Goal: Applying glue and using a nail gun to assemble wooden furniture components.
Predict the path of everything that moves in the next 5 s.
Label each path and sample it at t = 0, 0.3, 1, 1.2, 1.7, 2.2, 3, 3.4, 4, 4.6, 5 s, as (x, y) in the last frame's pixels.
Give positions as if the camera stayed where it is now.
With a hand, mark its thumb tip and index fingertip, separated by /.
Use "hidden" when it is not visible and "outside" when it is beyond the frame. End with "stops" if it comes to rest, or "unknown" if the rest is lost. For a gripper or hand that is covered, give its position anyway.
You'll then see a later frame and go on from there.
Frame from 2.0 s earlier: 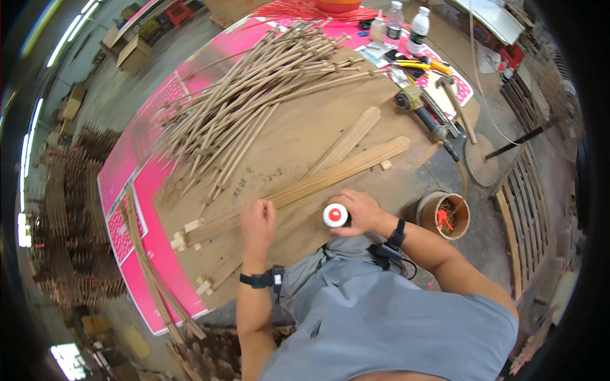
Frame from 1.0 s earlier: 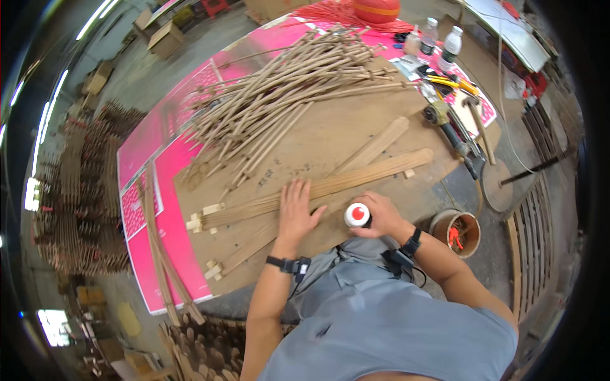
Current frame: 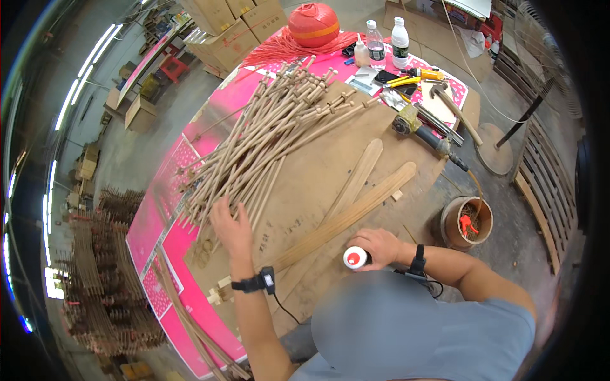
white glue bottle with red nozzle: (356, 257) (353, 253) (350, 257) (350, 255) (358, 249) (361, 248) (351, 250) (351, 250) (351, 250) (398, 170) (394, 167)
thin wooden rod with spacers: hidden hidden (295, 194) (324, 222) (316, 242) (309, 253) (318, 228) stops
left hand: (242, 206)/(228, 195) (218, 196)/(209, 191) (261, 262)/(258, 256) (295, 275)/(293, 269) (302, 269)/(298, 262) (301, 270)/(296, 264) (290, 275)/(286, 268) stops
right hand: (357, 269)/(350, 247) (355, 270)/(350, 250) (353, 267)/(347, 247) (352, 267)/(347, 246) (359, 265)/(352, 243) (360, 261)/(355, 240) (351, 262)/(348, 240) (362, 264)/(359, 231) (360, 233)/(343, 264) (389, 177)/(391, 163) (383, 178)/(396, 156)

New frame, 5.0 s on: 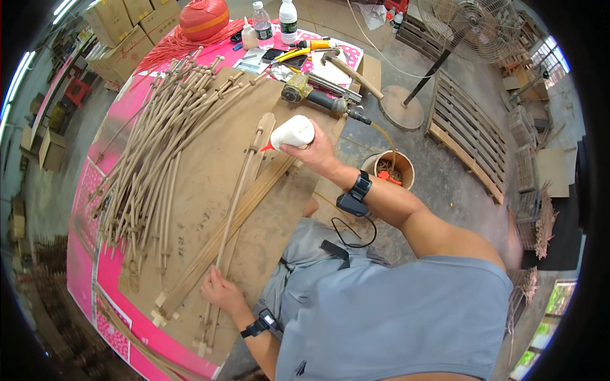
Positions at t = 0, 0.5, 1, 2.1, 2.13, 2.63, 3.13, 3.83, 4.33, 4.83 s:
white glue bottle with red nozzle: (292, 134) (287, 137) (284, 137) (282, 141) (282, 141) (284, 159) (263, 206) (259, 209) (251, 220) (265, 206)
thin wooden rod with spacers: (230, 218) (230, 218) (229, 218) (230, 217) (230, 217) (231, 221) (231, 226) (230, 228) (228, 236) (229, 235)
right hand: (282, 147)/(293, 124) (277, 151)/(286, 129) (275, 150)/(284, 129) (275, 155)/(281, 133) (275, 155)/(281, 133) (279, 176)/(280, 149) (263, 221)/(257, 192) (260, 222)/(252, 195) (257, 233)/(248, 206) (266, 217)/(262, 189)

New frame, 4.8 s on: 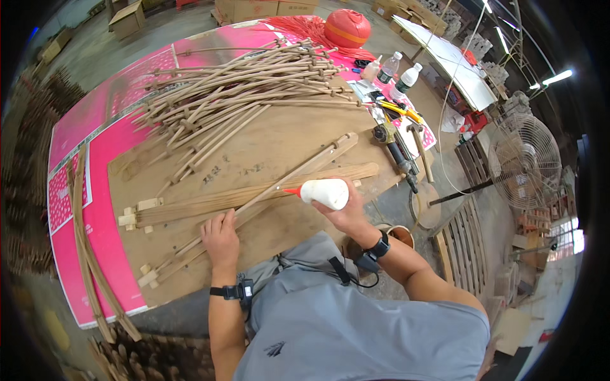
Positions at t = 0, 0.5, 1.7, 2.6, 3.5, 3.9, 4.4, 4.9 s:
white glue bottle with red nozzle: (323, 193) (315, 191) (200, 253) (192, 262) (199, 258) (294, 202) (303, 212) (305, 209)
thin wooden rod with spacers: (258, 198) (260, 197) (244, 195) (244, 194) (248, 196) (252, 201) (263, 194) (264, 190)
left hand: (234, 220)/(232, 213) (233, 221)/(232, 212) (241, 221)/(234, 205) (244, 221)/(234, 200) (243, 220)/(235, 202) (241, 218)/(237, 209) (226, 223)/(225, 216) (223, 222)/(222, 215)
right hand: (313, 204)/(327, 180) (304, 202)/(317, 179) (214, 261)/(206, 231) (213, 262)/(200, 241) (218, 258)/(211, 236) (305, 192)/(293, 194) (305, 204)/(288, 219) (327, 205)/(316, 229)

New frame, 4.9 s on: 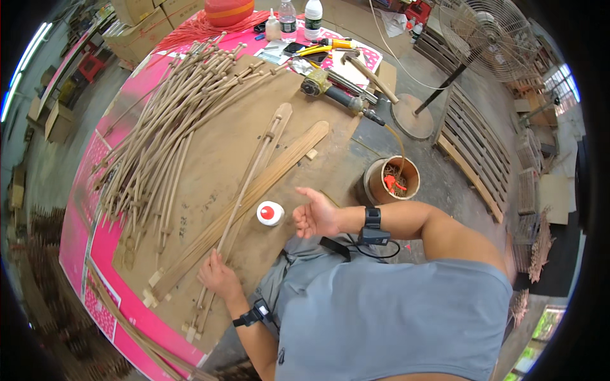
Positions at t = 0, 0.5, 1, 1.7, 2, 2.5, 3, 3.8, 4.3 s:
yellow pneumatic nail gun: (331, 91) (331, 91) (331, 91) (326, 80) (307, 78) (252, 170) (251, 173) (240, 185) (237, 193)
thin wooden rod with spacers: (235, 208) (235, 205) (236, 207) (232, 217) (232, 219) (231, 222) (230, 225) (227, 229) (228, 232)
right hand: (297, 188)/(297, 219) (312, 169)/(311, 196) (316, 142)/(321, 151) (332, 92)/(333, 79) (311, 96)/(314, 86) (271, 181)/(267, 169) (271, 182)/(267, 171) (263, 196)/(263, 183) (260, 203)/(257, 188)

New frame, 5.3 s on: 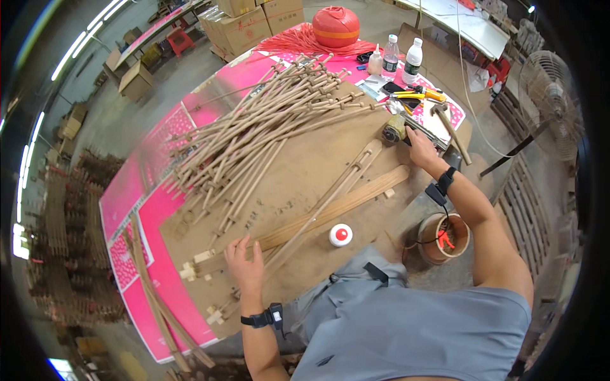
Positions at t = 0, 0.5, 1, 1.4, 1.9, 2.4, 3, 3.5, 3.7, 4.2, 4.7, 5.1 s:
thin wooden rod with spacers: hidden hidden hidden (258, 127) (303, 200) (303, 209) (303, 219) (295, 226) (294, 225) (305, 219) (310, 213) (305, 214)
left hand: (256, 245)/(248, 236) (229, 172)/(221, 161) (235, 152)/(231, 145) (237, 159)/(236, 154) (262, 225)/(259, 217) (273, 228)/(270, 224) (294, 229)/(292, 222) (294, 231)/(292, 225) (293, 232)/(291, 226) (281, 235)/(280, 228) (277, 232)/(275, 225) (276, 231)/(275, 225)
right hand: (414, 147)/(408, 129) (343, 250)/(337, 226) (341, 253)/(336, 228) (337, 250)/(333, 228) (331, 242)/(329, 218) (333, 245)/(330, 221) (342, 248)/(338, 224) (345, 245)/(342, 222) (344, 244)/(342, 222) (344, 252)/(343, 217) (347, 228)/(330, 261) (338, 222)/(319, 242)

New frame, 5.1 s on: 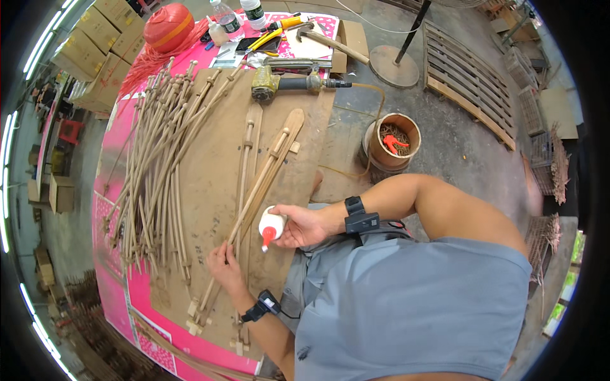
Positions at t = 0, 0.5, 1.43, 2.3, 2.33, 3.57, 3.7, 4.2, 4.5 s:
white glue bottle with red nozzle: (272, 226) (319, 115) (303, 140) (301, 138) (301, 138) (268, 212) (263, 218) (263, 216) (264, 229)
right hand: (270, 205)/(266, 235) (313, 132)/(313, 110) (300, 156)/(305, 126) (299, 151)/(305, 125) (299, 151)/(305, 126) (278, 222)/(269, 191) (273, 227)/(262, 199) (272, 216)/(261, 196) (275, 223)/(261, 207)

